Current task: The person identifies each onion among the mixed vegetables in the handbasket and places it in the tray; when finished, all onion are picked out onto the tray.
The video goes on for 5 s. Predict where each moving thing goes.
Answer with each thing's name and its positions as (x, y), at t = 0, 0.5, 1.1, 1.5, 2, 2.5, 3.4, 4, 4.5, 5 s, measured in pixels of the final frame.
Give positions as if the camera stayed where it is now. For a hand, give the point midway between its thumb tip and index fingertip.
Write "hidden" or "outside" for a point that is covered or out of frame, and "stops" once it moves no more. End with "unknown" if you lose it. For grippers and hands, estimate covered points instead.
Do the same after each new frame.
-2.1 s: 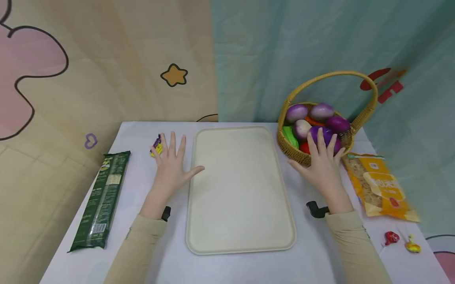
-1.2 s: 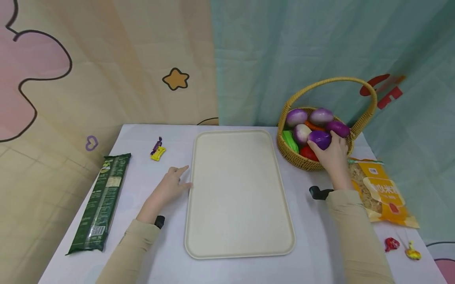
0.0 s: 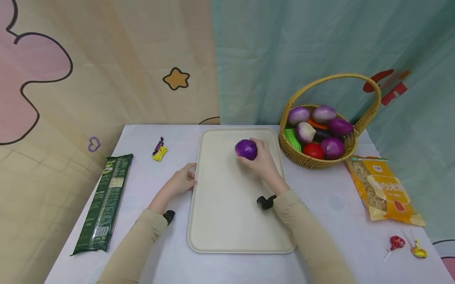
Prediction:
dark violet onion: (246, 149) (219, 152) stops
white onion with purple base: (305, 132) (305, 132) (305, 132) (305, 132) (305, 131) (305, 130) (267, 141) (243, 152) stops
right hand: (244, 148) (217, 151) (229, 150) (272, 137) (309, 125) (306, 126) (266, 139) (240, 149) (240, 151) (250, 144)

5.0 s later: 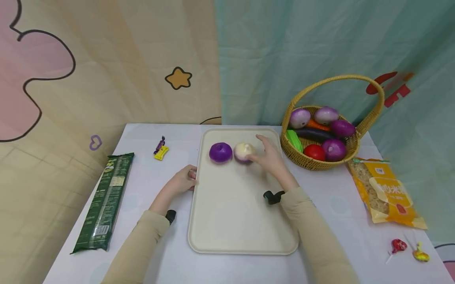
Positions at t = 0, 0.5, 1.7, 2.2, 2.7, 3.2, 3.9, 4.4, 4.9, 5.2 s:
magenta onion: (334, 150) hidden (331, 146) (323, 141) (242, 165) (218, 175) (223, 175) stops
right hand: (251, 145) (317, 134) (331, 142) (324, 134) (242, 157) (216, 170) (233, 164) (306, 129) (344, 125) (342, 124)

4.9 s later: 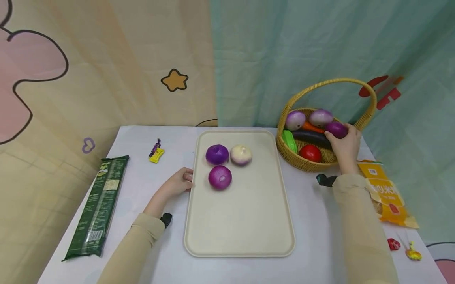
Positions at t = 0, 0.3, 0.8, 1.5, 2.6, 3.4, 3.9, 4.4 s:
magenta onion: (337, 130) (335, 129) (327, 131) (255, 166) (244, 179) stops
pale lilac onion: (295, 121) (295, 121) (295, 121) (295, 121) (295, 121) (296, 120) (297, 119) (278, 160)
right hand: (338, 126) (336, 126) (327, 127) (255, 165) (270, 153) (298, 118) (299, 117) (278, 155)

